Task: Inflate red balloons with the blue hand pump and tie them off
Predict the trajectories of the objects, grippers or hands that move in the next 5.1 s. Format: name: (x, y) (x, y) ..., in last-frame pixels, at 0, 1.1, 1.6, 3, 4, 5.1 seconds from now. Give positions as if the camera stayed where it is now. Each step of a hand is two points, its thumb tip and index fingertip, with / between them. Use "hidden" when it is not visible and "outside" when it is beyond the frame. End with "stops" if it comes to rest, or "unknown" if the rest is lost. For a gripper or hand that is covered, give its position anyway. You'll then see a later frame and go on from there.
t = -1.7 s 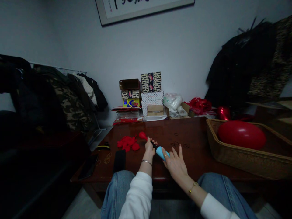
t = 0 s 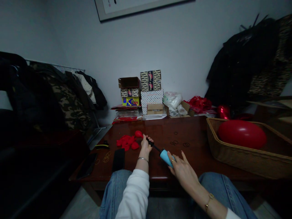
blue hand pump: (164, 155) (164, 155) (159, 150) (159, 151) (163, 156) (161, 155)
red balloon: (138, 134) (137, 135) (141, 135) (143, 141) (137, 134) (137, 135)
right hand: (171, 164)/(168, 152) (171, 165)/(168, 153) (165, 158)/(162, 147) (165, 160)/(163, 149) (171, 166)/(167, 154) (169, 165)/(165, 153)

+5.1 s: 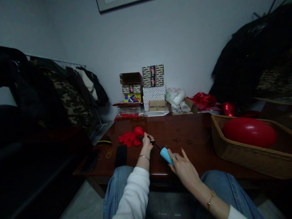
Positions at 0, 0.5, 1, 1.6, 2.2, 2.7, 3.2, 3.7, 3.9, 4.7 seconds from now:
blue hand pump: (164, 152) (166, 153) (159, 148) (168, 156) (159, 148) (166, 156) (159, 148) (161, 152) (164, 155) (157, 147)
right hand: (171, 163)/(168, 151) (173, 163)/(170, 151) (165, 157)/(164, 146) (175, 166)/(172, 154) (165, 157)/(163, 145) (174, 166)/(170, 154) (166, 157)/(163, 146) (169, 161)/(166, 150) (172, 165)/(169, 153) (163, 155)/(161, 145)

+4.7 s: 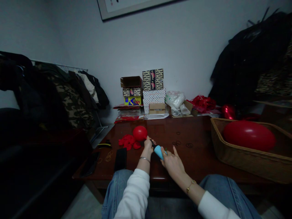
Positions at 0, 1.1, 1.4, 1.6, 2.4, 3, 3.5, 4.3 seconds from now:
blue hand pump: (158, 150) (160, 150) (158, 150) (161, 153) (159, 149) (165, 156) (162, 152) (165, 157)
right hand: (164, 158)/(162, 148) (166, 158)/(164, 147) (164, 158)/(162, 147) (168, 162)/(166, 150) (165, 157)/(163, 147) (173, 166)/(170, 154) (169, 160)/(166, 149) (174, 167)/(170, 155)

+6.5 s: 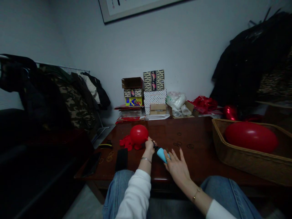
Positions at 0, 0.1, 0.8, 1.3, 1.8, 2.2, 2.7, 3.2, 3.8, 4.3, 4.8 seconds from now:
blue hand pump: (161, 153) (162, 155) (162, 153) (160, 151) (167, 160) (161, 152) (161, 153) (167, 159) (160, 152) (167, 159) (162, 151)
right hand: (166, 162)/(165, 151) (169, 164)/(167, 153) (167, 161)/(166, 151) (166, 160)/(165, 149) (173, 169)/(172, 158) (166, 160)/(166, 150) (167, 162)/(166, 151) (172, 167)/(171, 156) (165, 160)/(164, 150) (173, 168)/(171, 156) (168, 159)/(168, 149)

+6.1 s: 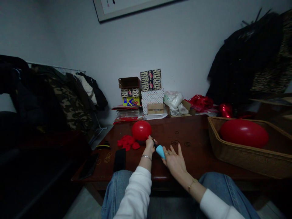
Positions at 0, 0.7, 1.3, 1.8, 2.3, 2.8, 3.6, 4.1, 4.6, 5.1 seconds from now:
blue hand pump: (159, 150) (166, 158) (159, 150) (159, 153) (165, 158) (156, 149) (166, 159) (159, 150) (167, 159) (163, 152)
red balloon: (142, 130) (136, 130) (139, 129) (136, 133) (137, 134) (141, 132) (136, 133) (141, 130) (137, 131) (139, 132)
right hand: (164, 158)/(164, 148) (172, 167)/(171, 156) (164, 158)/(165, 148) (165, 161)/(164, 151) (170, 166)/(169, 156) (161, 156)/(161, 147) (172, 168)/(171, 156) (163, 156)/(163, 147) (173, 167)/(171, 156) (168, 159)/(168, 150)

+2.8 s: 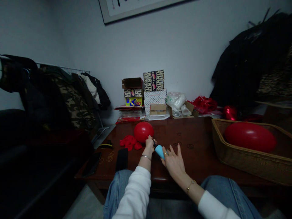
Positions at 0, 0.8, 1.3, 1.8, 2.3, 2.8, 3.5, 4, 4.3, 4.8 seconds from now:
blue hand pump: (159, 150) (168, 161) (161, 150) (169, 160) (166, 153) (164, 153) (166, 154) (164, 154) (172, 162) (164, 152)
right hand: (163, 157)/(164, 147) (174, 169)/(173, 158) (166, 157)/(166, 148) (175, 169)/(174, 157) (171, 160)/(170, 151) (170, 162)/(170, 152) (171, 162)/(171, 152) (170, 162)/(170, 153) (179, 172)/(177, 160) (169, 159)/(170, 150)

